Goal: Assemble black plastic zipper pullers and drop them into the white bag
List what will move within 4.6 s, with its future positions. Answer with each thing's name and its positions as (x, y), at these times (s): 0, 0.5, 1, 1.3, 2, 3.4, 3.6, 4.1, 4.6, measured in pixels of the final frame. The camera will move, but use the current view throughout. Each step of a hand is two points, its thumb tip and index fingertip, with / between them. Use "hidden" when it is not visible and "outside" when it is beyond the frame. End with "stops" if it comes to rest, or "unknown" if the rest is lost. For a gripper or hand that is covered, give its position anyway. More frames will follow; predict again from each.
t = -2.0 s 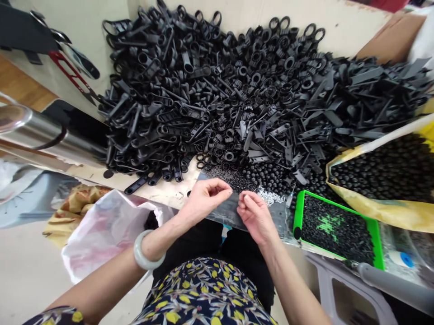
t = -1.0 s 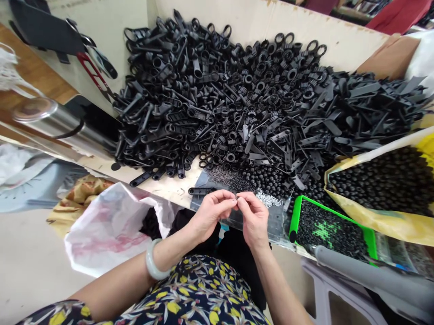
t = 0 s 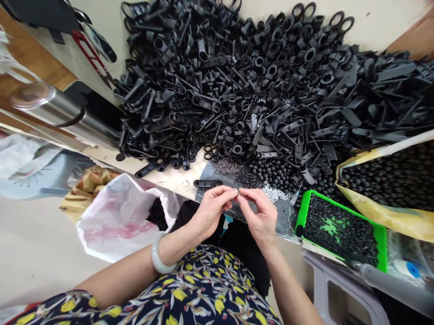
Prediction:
black plastic puller body with ring end: (207, 183) (207, 183) (211, 185) (211, 183) (226, 205) (223, 203) (223, 202) (221, 201) (221, 199)
left hand: (240, 193)/(237, 197) (242, 196)/(239, 200) (217, 189)/(219, 184) (210, 189)/(212, 184) (236, 215)/(235, 206) (230, 220)/(235, 208) (228, 221)/(233, 209) (227, 221)/(231, 210) (226, 220)/(229, 211)
right hand: (240, 199)/(239, 192) (243, 202)/(241, 196) (242, 203)/(241, 201) (236, 205)/(234, 202) (235, 209)/(235, 207) (233, 210)/(229, 206) (232, 208)/(230, 206) stops

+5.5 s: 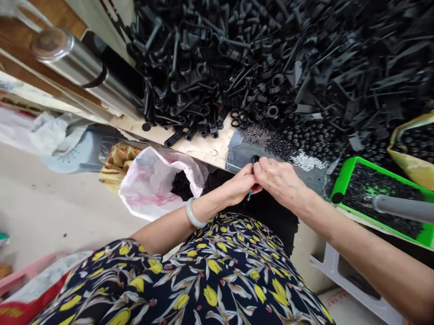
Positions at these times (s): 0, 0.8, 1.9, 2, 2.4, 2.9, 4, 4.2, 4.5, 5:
black plastic puller body with ring end: (255, 162) (273, 163) (270, 171) (269, 171) (273, 172) (267, 168) (273, 167) (271, 166) (268, 162) (270, 165)
flat black plastic cover piece: hidden (367, 141) (276, 178) (275, 178) (273, 178) (270, 175) (276, 176) (273, 177) (271, 172) (276, 167)
left hand: (264, 182)/(260, 175) (283, 166)/(279, 164) (281, 181)/(270, 157) (279, 184)/(272, 157) (279, 185)/(279, 162) (272, 164)/(274, 163) (284, 171)/(281, 168) (282, 169)/(281, 169) (278, 162)/(278, 163) (260, 158)/(263, 143)
right hand: (258, 172)/(257, 177) (366, 146)/(369, 136) (280, 173)/(273, 163) (278, 174)/(272, 165) (277, 175)/(272, 167) (295, 182)/(293, 168) (279, 186)/(279, 178) (288, 184)/(288, 177) (299, 173)/(296, 166) (284, 172)/(280, 172)

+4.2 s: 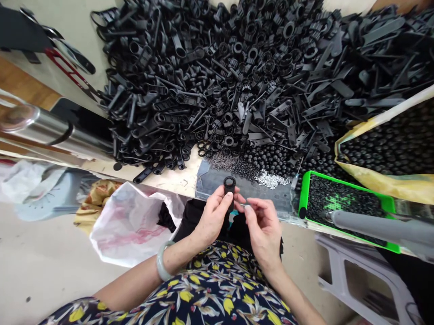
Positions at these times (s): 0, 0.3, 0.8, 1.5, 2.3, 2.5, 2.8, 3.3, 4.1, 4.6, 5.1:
black plastic puller body with ring end: (229, 191) (224, 188) (234, 188) (239, 191) hidden hidden hidden hidden hidden hidden hidden
flat black plastic cover piece: (231, 202) (225, 199) (239, 190) (243, 191) hidden hidden hidden hidden hidden hidden hidden
gray electric screwdriver: (387, 229) (387, 229) (387, 229) (387, 229) (387, 229) (387, 229) (387, 229) (387, 229) (387, 229) (375, 213) (326, 185)
left hand: (236, 194)/(239, 193) (229, 188)/(233, 188) (217, 185)/(219, 171) (264, 163)/(260, 168) (250, 195)/(255, 191) (250, 194)/(254, 190) (251, 193)/(255, 190) (250, 194)/(255, 190) (250, 194)/(254, 191) stops
right hand: (245, 207)/(246, 200) (251, 196)/(252, 188) (246, 194)/(244, 193) (286, 197)/(280, 193) (276, 189)/(273, 190) (274, 190)/(271, 191) (267, 195)/(263, 194) (258, 196)/(252, 192) (363, 252)/(388, 247) (308, 200)/(321, 185) (274, 176)/(281, 173)

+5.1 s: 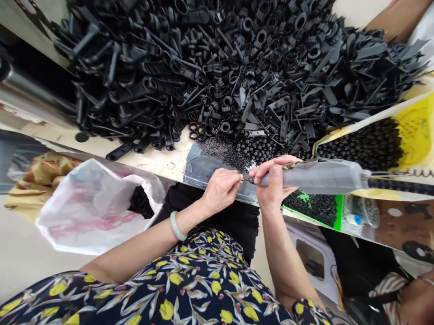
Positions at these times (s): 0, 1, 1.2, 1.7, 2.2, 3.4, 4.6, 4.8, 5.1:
gray electric screwdriver: (315, 177) (290, 168) (292, 168) (318, 194) (350, 226) stops
left hand: (241, 182)/(245, 182) (241, 181)/(243, 183) (240, 181)/(242, 184) (223, 191)/(229, 187) (134, 195)/(135, 184) (214, 168)/(214, 168) (216, 160)/(212, 164) (215, 158)/(211, 162) (216, 161)/(213, 168)
right hand: (276, 165)/(280, 163) (253, 162)/(257, 169) (251, 161)/(254, 170) unknown

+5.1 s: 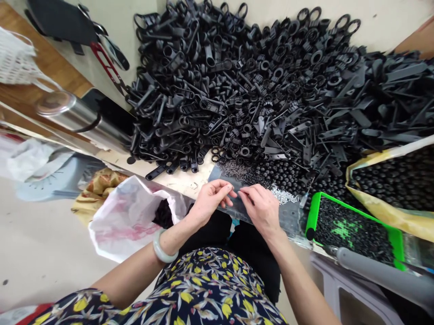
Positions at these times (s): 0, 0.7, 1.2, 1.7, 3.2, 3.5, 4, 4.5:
black plastic puller body with ring end: hidden hidden hidden hidden hidden (211, 175) (214, 178) (233, 206)
left hand: (236, 186)/(233, 191) (248, 200)/(248, 204) (250, 205)/(248, 210) (252, 207)/(249, 210) (206, 150)/(205, 151) (208, 181)/(209, 177) (216, 185)/(212, 166) (244, 208)/(240, 200)
right hand: (243, 193)/(242, 194) (251, 204)/(248, 202) (251, 207)/(247, 205) (252, 211)/(250, 203) (254, 208)/(253, 206) (254, 209)/(253, 206) (254, 209)/(252, 206) (252, 213)/(250, 210)

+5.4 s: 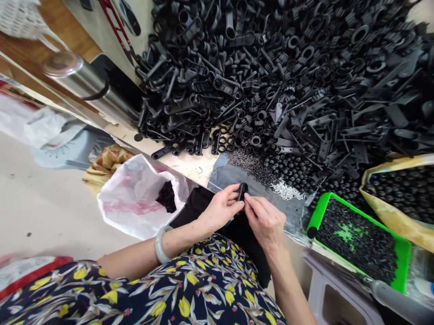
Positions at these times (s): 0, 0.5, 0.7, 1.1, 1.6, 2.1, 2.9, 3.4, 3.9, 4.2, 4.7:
black plastic puller body with ring end: (241, 193) (242, 194) (241, 192) (241, 191) (240, 189) (241, 184) (248, 185) (251, 189) (251, 192) (253, 195) (253, 196)
flat black plastic cover piece: hidden hidden hidden hidden hidden (286, 142) (250, 197) (251, 201) (249, 202) (250, 205) (248, 208)
left hand: (248, 205)/(246, 187) (245, 205)/(245, 187) (244, 204)/(245, 187) (243, 205)/(247, 183) (241, 202)/(243, 185) (250, 189)/(243, 185) (247, 184)/(249, 178) (253, 195)/(253, 185) (253, 198)/(253, 190) (254, 199)/(255, 192) (252, 199)/(256, 196)
right hand: (250, 202)/(243, 196) (248, 200)/(243, 197) (248, 199)/(245, 197) (247, 194)/(247, 200) (248, 209)/(236, 203) (297, 156)/(292, 149) (251, 200)/(253, 190) (254, 201)/(254, 196) (254, 202)/(255, 198) (253, 204)/(255, 202) (254, 201)/(254, 190)

